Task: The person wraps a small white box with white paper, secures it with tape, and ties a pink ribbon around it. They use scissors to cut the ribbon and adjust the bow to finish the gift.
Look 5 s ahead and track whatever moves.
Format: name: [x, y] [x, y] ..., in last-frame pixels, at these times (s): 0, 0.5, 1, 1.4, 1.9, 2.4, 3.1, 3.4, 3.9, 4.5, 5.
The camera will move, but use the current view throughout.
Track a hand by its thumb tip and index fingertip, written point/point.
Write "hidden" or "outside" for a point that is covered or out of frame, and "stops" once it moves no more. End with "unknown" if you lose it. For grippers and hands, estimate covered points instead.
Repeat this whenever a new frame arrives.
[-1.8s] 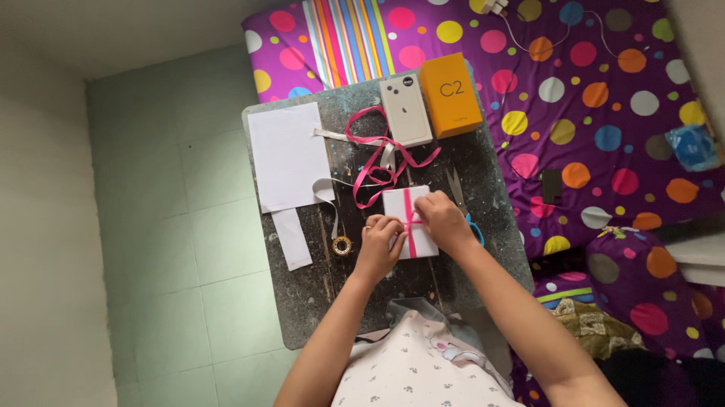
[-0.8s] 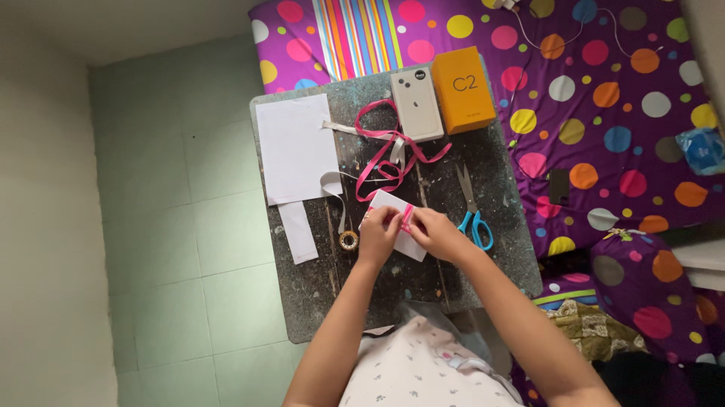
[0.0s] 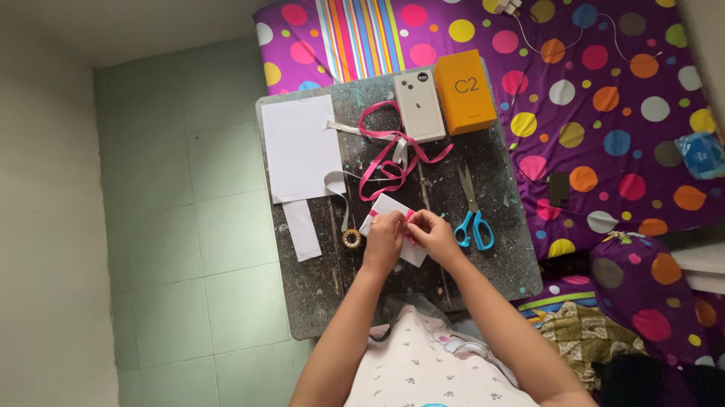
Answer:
left hand: [404, 225]/[402, 222] [405, 228]/[404, 225] [400, 219]/[397, 217] [402, 223]/[395, 223] [400, 229]/[394, 226] [400, 234]/[401, 228] [403, 242]/[404, 239] [403, 244]/[404, 237] [405, 254]/[408, 244] [412, 238]/[403, 232] [408, 251]/[409, 231]
right hand: [407, 224]/[407, 224] [410, 220]/[409, 217] [412, 212]/[407, 204] [406, 229]/[406, 225] [408, 233]/[409, 228] [409, 229]/[401, 218] [402, 225]/[404, 225] [400, 218]/[403, 217] [396, 213]/[402, 212] [422, 235]/[426, 227] [419, 240]/[418, 219]

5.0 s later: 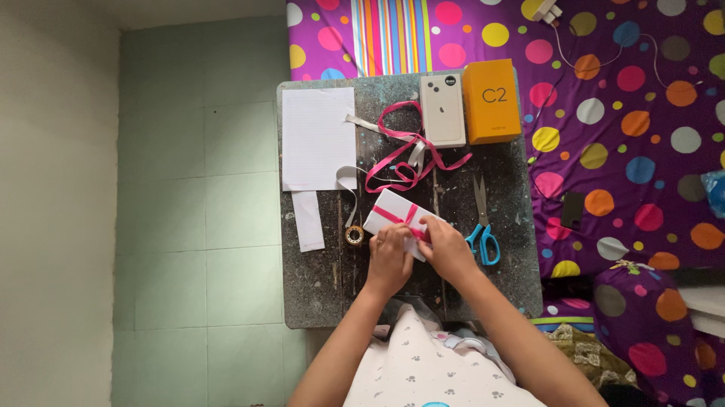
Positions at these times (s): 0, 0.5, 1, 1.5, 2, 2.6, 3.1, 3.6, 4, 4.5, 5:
white gift box with pink bow: [401, 224] [404, 224] [403, 227] [417, 219] [472, 201] [409, 119] [391, 106] stops
tangle of pink and white ribbons: [404, 148] [404, 148] [404, 148] [404, 148] [405, 137] [344, 156] [344, 151] [340, 144] [342, 141] [342, 124] [305, 125]
white paper sheet: [318, 139] [318, 139] [318, 139] [318, 139] [318, 139] [318, 139] [318, 139] [318, 139] [318, 139] [321, 133] [340, 131]
left hand: [407, 252]/[411, 232] [398, 243]/[398, 226] [413, 255]/[388, 231] [415, 222]/[393, 198] [415, 147]/[411, 134] [328, 175]/[310, 161] [363, 185]/[359, 166] [310, 173]/[302, 167] [302, 173]/[281, 165] [292, 167]/[285, 167] [321, 162]/[314, 168]
right hand: [419, 242]/[422, 222] [429, 240]/[426, 222] [433, 226]/[436, 209] [437, 238]/[439, 225] [489, 226]/[492, 212] [426, 139]/[441, 120] [405, 123]/[420, 99] [381, 183]/[366, 162] [367, 183]/[360, 168] [378, 165]/[382, 150] [330, 153]/[341, 154]

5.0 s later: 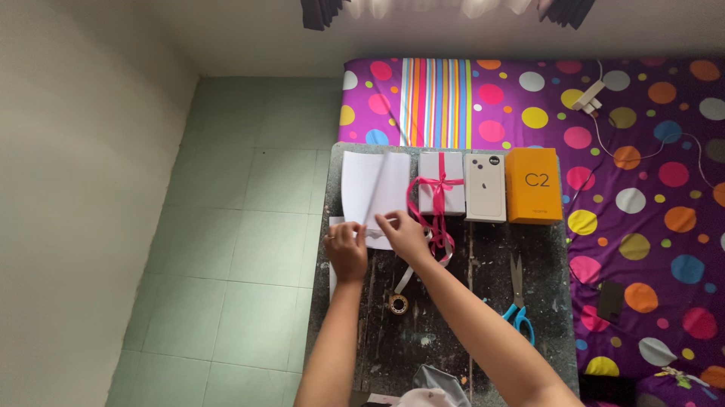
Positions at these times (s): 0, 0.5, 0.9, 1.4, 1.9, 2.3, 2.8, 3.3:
white paper sheet: [387, 197] [398, 198] [394, 194] [403, 195] [399, 194] [404, 192] [394, 190] [413, 180]
white paper sheet: [358, 190] [365, 196] [368, 201] [368, 201] [373, 201] [370, 199] [376, 187] [356, 169]
left hand: [366, 224]/[358, 228] [388, 243]/[376, 236] [308, 238]/[315, 239] [340, 246]/[338, 248] [355, 230]/[347, 228] [348, 220]/[345, 220] [370, 206]/[372, 207] [336, 183]/[335, 181]
right hand: [377, 218]/[386, 218] [380, 217]/[382, 217] [399, 206]/[400, 206] [411, 201]/[412, 205] [405, 202]/[406, 208] [411, 203]/[412, 205] [381, 229]/[396, 202] [436, 206]/[443, 206]

